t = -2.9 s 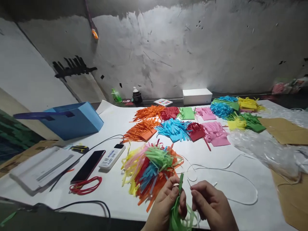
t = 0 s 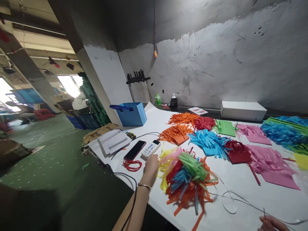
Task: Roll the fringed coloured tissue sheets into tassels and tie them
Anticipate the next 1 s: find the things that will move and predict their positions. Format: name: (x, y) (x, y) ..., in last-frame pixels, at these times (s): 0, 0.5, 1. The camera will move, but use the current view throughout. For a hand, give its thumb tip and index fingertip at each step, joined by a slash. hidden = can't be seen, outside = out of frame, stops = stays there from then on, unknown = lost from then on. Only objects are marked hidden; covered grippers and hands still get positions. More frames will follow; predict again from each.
yellow fringed tissue: (165, 163) (161, 155) (211, 211)
left hand: (160, 158)/(157, 156) (156, 150)/(155, 149) (208, 211)/(218, 211)

